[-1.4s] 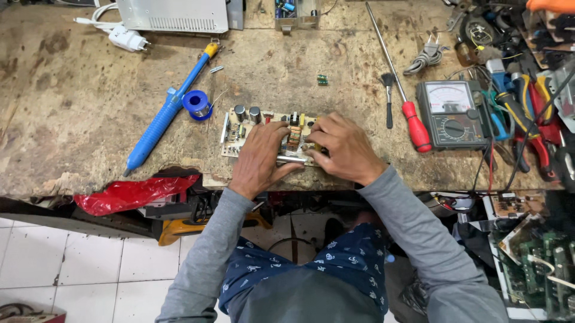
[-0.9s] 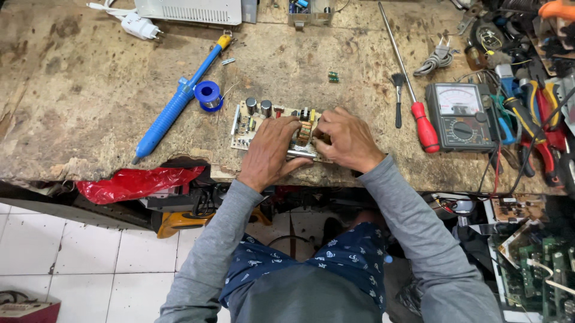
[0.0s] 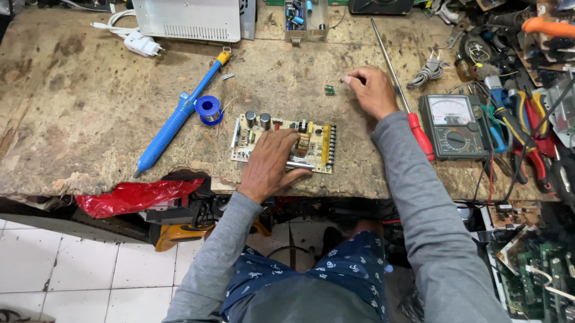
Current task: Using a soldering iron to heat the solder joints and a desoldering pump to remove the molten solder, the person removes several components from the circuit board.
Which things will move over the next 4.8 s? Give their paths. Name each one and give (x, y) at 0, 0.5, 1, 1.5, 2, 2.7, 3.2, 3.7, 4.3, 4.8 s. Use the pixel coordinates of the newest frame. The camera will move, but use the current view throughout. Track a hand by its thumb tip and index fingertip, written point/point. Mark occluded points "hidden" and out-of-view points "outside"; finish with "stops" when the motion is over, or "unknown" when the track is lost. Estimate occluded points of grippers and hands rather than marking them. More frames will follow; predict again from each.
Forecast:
left hand: (310, 172)/(299, 136) (311, 173)/(300, 137) (314, 174)/(303, 135) (247, 141)/(234, 124) (234, 143)/(234, 126) (237, 148)/(227, 126) (239, 152)/(229, 128) (241, 151)/(238, 132) (240, 152)/(234, 130) (242, 154)/(232, 128)
right hand: (346, 79)/(347, 76) (346, 90)/(346, 82) (320, 176)/(338, 141) (320, 170)/(339, 138) (337, 152)/(340, 136) (334, 155)/(345, 132) (335, 155)/(341, 137) stops

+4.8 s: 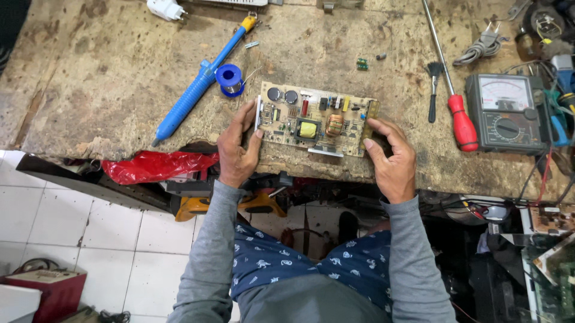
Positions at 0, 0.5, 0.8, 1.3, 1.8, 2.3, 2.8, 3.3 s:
multimeter selector dial: (507, 128) (507, 128) (507, 128) (507, 128) (507, 128) (507, 128) (500, 135) (495, 137)
left hand: (261, 130)/(252, 101) (261, 131)/(255, 104) (258, 130)/(257, 110) (256, 129)/(259, 108) (270, 98)/(270, 84) (265, 96)/(271, 94) stops
right hand: (367, 139)/(371, 120) (367, 141)/(373, 119) (370, 142)/(372, 120) (369, 142)/(372, 119) (366, 125)/(369, 125) (536, 168)/(532, 162) (497, 130)/(510, 139) (547, 189)/(544, 193)

